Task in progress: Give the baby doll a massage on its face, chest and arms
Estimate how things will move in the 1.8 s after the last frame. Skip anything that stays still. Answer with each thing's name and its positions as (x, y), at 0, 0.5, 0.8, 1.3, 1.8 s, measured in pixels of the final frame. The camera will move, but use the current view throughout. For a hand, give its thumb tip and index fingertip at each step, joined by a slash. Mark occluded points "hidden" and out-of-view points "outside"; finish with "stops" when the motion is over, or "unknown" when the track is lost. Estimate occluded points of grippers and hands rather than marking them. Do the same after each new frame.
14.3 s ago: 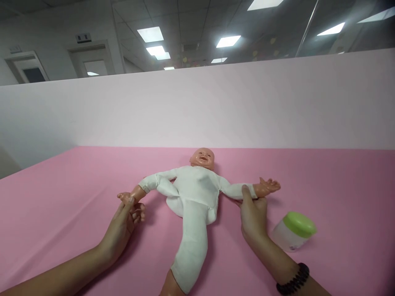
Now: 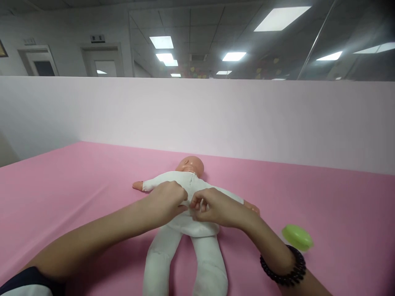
baby doll with white cloth body: (188, 214) (189, 212) (189, 211) (188, 208) (187, 205)

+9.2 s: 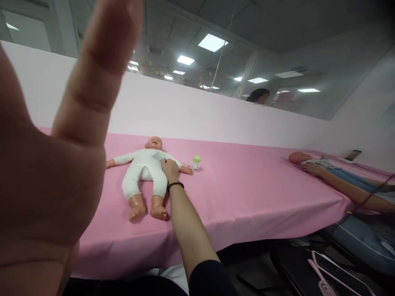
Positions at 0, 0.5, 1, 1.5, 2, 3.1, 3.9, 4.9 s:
baby doll with white cloth body: (148, 165) (148, 165) (148, 165) (148, 165) (148, 170) (150, 173) stops
right hand: (164, 159)/(165, 164) (160, 163)/(165, 161) (160, 161)/(165, 161) (166, 157)/(166, 164) (163, 138)/(164, 141) (159, 138)/(159, 137) stops

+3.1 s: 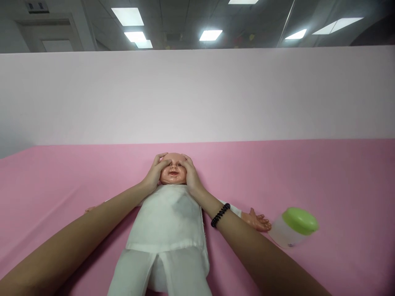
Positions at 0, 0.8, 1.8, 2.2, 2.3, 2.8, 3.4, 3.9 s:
left hand: (171, 159)/(168, 154) (173, 161)/(168, 155) (172, 160)/(168, 154) (171, 160)/(167, 154) (172, 160)/(168, 154) (172, 160)/(168, 154) (174, 176)/(168, 154) (171, 180)/(169, 153)
right hand: (180, 160)/(179, 155) (177, 160)/(180, 155) (177, 160)/(180, 155) (179, 159)/(179, 155) (178, 160)/(180, 155) (178, 160)/(180, 155) (173, 176)/(182, 152) (176, 181)/(182, 151)

